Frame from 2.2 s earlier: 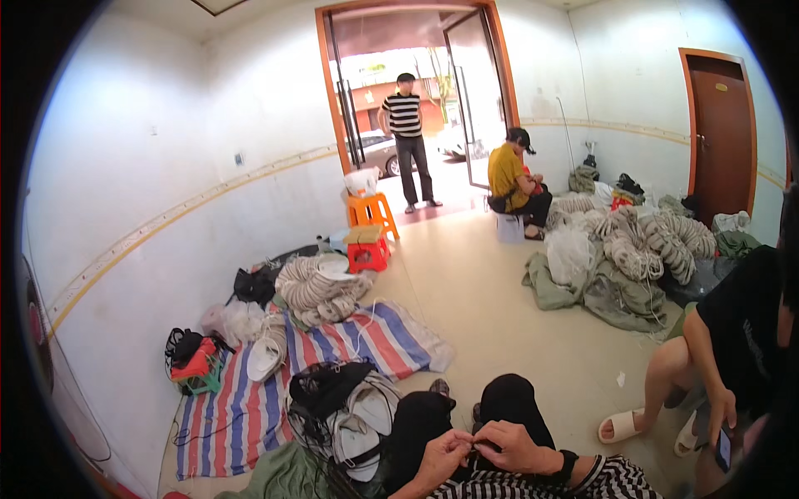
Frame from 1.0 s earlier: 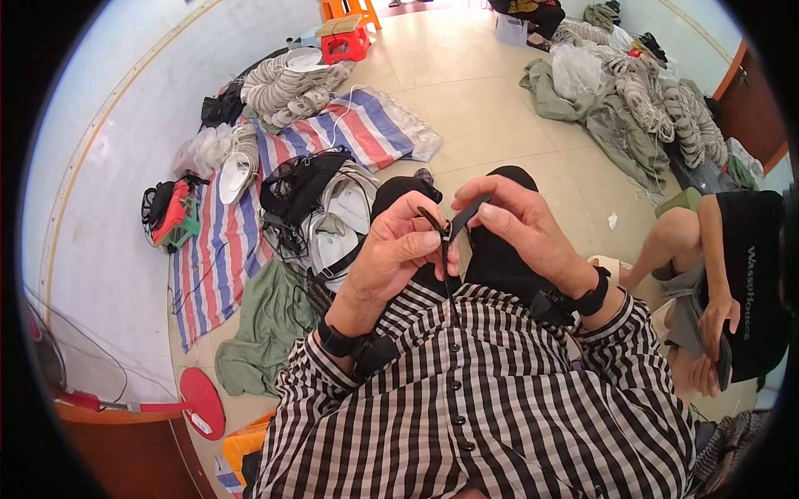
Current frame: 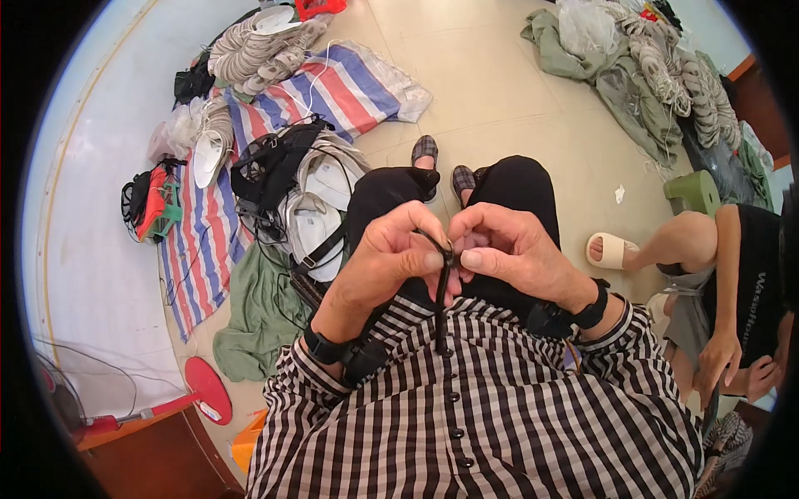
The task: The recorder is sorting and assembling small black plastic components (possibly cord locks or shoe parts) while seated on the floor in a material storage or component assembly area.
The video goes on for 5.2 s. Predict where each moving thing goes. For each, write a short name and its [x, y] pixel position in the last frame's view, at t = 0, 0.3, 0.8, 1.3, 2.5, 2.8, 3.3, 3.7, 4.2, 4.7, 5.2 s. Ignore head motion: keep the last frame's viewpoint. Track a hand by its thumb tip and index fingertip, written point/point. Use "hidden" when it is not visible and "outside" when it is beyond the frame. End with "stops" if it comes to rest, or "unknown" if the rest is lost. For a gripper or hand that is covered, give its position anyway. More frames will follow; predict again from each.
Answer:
black strap with metal buckle: [447, 257] [458, 256] [457, 253] [464, 263] [450, 263] [446, 258] [439, 250] [436, 255] [421, 253] [448, 252] [463, 264]
left hand: [437, 255]/[439, 240] [452, 261]/[452, 249] [445, 243]/[446, 244] [456, 250]/[457, 241] [440, 261]/[443, 255] [458, 272]/[466, 267] [437, 259]/[437, 252] [429, 253]/[430, 255] [407, 247]/[406, 250] [439, 253]/[439, 244] [458, 267]/[456, 261]
right hand: [462, 259]/[451, 253] [463, 242]/[454, 247] [458, 263]/[461, 244] [477, 261]/[468, 251] [446, 270]/[454, 262] [453, 270]/[461, 261] [450, 256]/[461, 250] [442, 252]/[450, 251] [425, 250]/[433, 240] [448, 246]/[457, 241] [467, 261]/[469, 260]

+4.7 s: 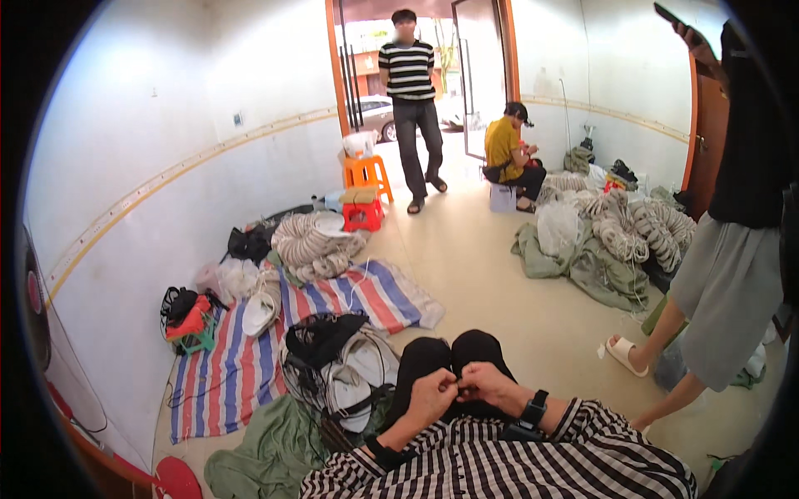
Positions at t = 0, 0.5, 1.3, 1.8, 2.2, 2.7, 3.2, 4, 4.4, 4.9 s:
black strap with metal buckle: [458, 385] [468, 398] [462, 394] [455, 395] [459, 386] [464, 360] [477, 346] [464, 350] [462, 356] [465, 361]
left hand: [453, 384]/[452, 380] [465, 399]/[463, 396] [454, 396]/[458, 392] [449, 389]/[452, 393] [455, 389]/[456, 392] [458, 365]/[462, 365] [468, 342]/[475, 347] [456, 345]/[462, 346] [449, 346]/[463, 356] [456, 355]/[467, 360]
right hand: [458, 383]/[464, 380] [471, 396]/[472, 395] [467, 391]/[461, 383] [459, 393]/[455, 385] [465, 382]/[461, 373] [472, 351]/[469, 344] [481, 331]/[477, 332] [469, 332]/[467, 338] [466, 339]/[466, 343] [468, 346]/[468, 348]

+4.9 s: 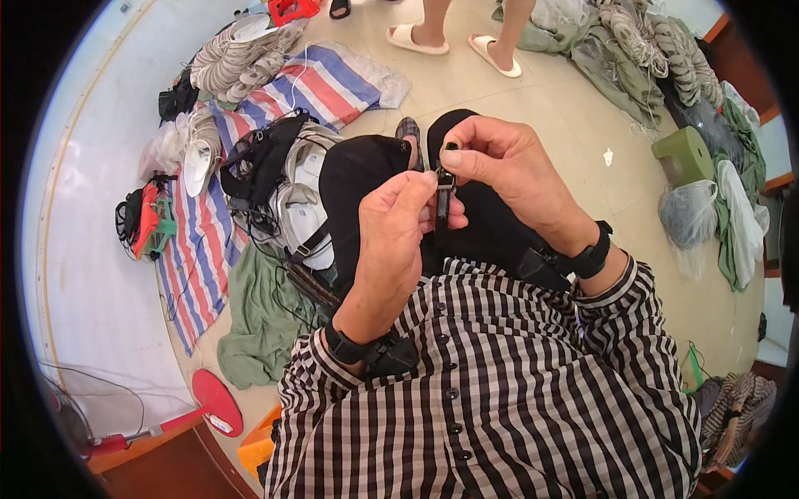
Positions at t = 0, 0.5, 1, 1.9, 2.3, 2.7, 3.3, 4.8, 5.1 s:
black strap with metal buckle: [446, 185] [464, 197] [476, 198] [473, 206] [471, 195] [479, 204] [476, 192] stops
left hand: [425, 172]/[448, 180] [449, 182]/[471, 192] [463, 188]/[474, 200] [463, 199]/[476, 210] [475, 203]/[478, 205] [479, 214]/[483, 210] [470, 198]/[479, 192] [473, 203]/[468, 192] [473, 203]/[468, 192]
right hand: [448, 157]/[449, 159] [470, 165]/[466, 174] [480, 173]/[477, 172] [476, 181]/[474, 188] [477, 181]/[479, 181] [485, 186]/[477, 189] [499, 165]/[483, 180] [488, 184]/[483, 175] [488, 194]/[481, 188]

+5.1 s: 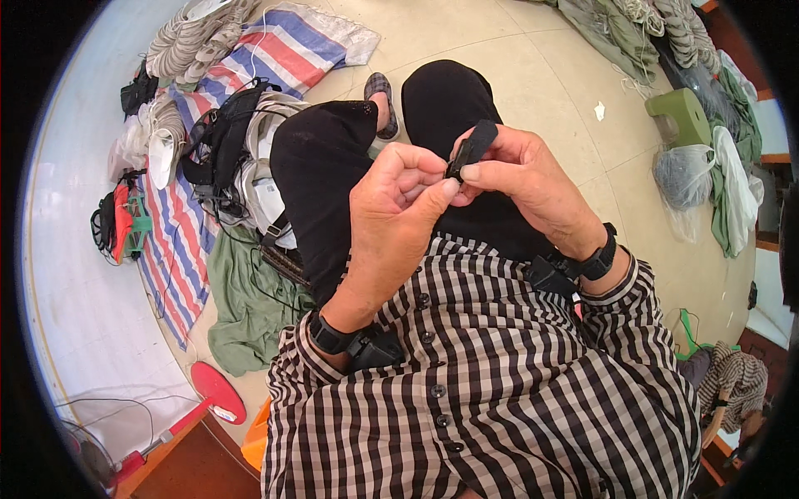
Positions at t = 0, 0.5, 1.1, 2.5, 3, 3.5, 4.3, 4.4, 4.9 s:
black strap with metal buckle: [457, 167] [464, 175] [455, 172] [445, 120] [463, 106] [505, 94] [582, 118] [614, 128] [695, 305]
left hand: [450, 181]/[443, 167] [457, 190]/[449, 176] [442, 175]/[445, 165] [444, 129]/[447, 103] [449, 100]/[463, 96] [493, 79]/[507, 81] [566, 117]/[573, 114] [581, 128]/[583, 124] [473, 98]/[478, 97]
right hand: [469, 169]/[459, 161] [468, 179]/[460, 172] [470, 156]/[458, 163] [455, 171]/[445, 165] [476, 146]/[461, 162] [513, 138]/[497, 146] [593, 164]/[572, 161] [617, 172]/[598, 167] [677, 314]/[678, 306]

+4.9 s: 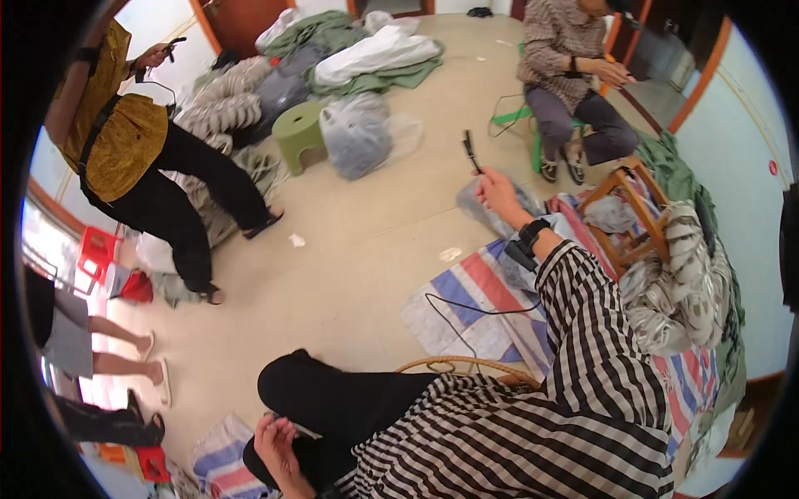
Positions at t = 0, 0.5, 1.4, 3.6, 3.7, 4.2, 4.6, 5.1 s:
black strap with metal buckle: [471, 152] [573, 158] [581, 159] hidden hidden hidden hidden hidden
left hand: [269, 424]/[269, 415] [267, 456]/[268, 443] [269, 445]/[266, 433] unknown
right hand: [481, 179]/[473, 178] [562, 170]/[562, 157] [570, 161]/[575, 152] [489, 202]/[482, 202] [489, 203]/[481, 203] [479, 211]/[471, 213] [483, 212]/[476, 212] [488, 215]/[482, 214]

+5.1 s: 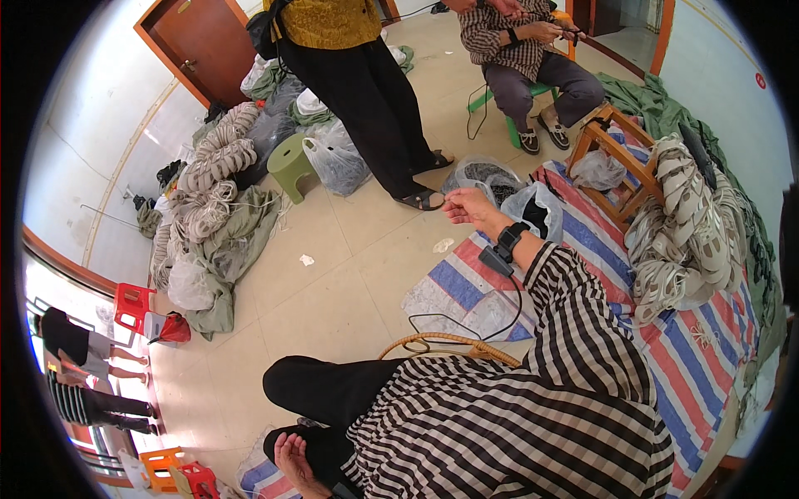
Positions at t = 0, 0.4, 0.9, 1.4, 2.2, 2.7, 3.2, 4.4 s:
right hand: [451, 198]/[447, 198] [456, 199]/[452, 200] [460, 202]/[456, 203] [460, 204]/[459, 207] [473, 198]/[469, 200] [493, 194]/[491, 195] [493, 190]/[491, 192] [507, 183]/[505, 184]

